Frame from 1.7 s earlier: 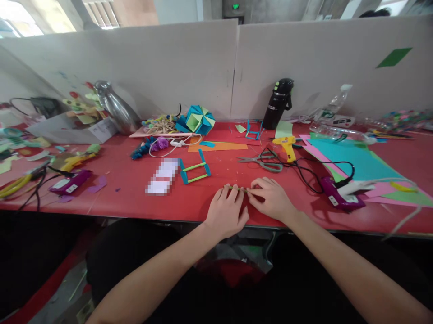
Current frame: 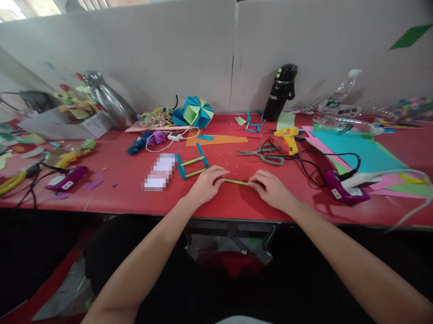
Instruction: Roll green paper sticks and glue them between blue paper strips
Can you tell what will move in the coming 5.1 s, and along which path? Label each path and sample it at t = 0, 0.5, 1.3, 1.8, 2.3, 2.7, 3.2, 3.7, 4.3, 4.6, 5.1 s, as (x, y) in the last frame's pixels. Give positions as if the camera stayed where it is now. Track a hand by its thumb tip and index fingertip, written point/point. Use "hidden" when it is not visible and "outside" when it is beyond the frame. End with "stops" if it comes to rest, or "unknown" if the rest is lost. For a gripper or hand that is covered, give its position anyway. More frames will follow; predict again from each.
rolled green paper stick: (237, 182) (238, 181) (238, 180) (240, 177) (240, 173) (241, 175) (239, 173) (242, 170) (259, 156) (262, 159) (250, 176)
blue and green origami wheel: (198, 112) (198, 112) (198, 112) (198, 112) (198, 112) (198, 112) (198, 112) (204, 106) (219, 111) (225, 156) (224, 166)
left hand: (223, 177)/(231, 174) (224, 177)/(225, 180) (225, 174)/(223, 177) (227, 179)/(230, 176) (235, 178)/(233, 173) (232, 174)/(231, 177) (198, 121)/(192, 120) (205, 116)/(195, 104) (213, 122)/(199, 107) (217, 166)/(200, 151) (219, 183)/(201, 165)
right hand: (252, 182)/(250, 186) (252, 180)/(250, 182) (251, 181)/(246, 181) (255, 178)/(251, 180) (257, 177)/(253, 177) (254, 179)/(251, 179) (254, 178)/(252, 183) (255, 176)/(253, 180) (271, 168)/(270, 169) (274, 171)/(276, 168) (257, 187)/(255, 182)

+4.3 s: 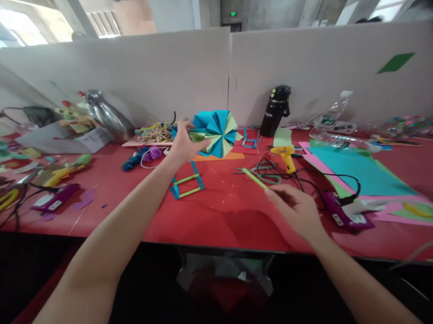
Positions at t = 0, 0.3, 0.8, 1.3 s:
rolled green paper stick: (256, 180) (258, 185) (247, 201) (248, 207)
blue and green origami wheel: (215, 133) (219, 184) (218, 194) (219, 195)
left hand: (209, 144)/(195, 129) (211, 194)/(194, 176) (213, 212)/(194, 192) (215, 213)/(196, 182)
right hand: (269, 195)/(267, 194) (271, 201)/(274, 195) (254, 214)/(252, 208) (248, 213)/(255, 218)

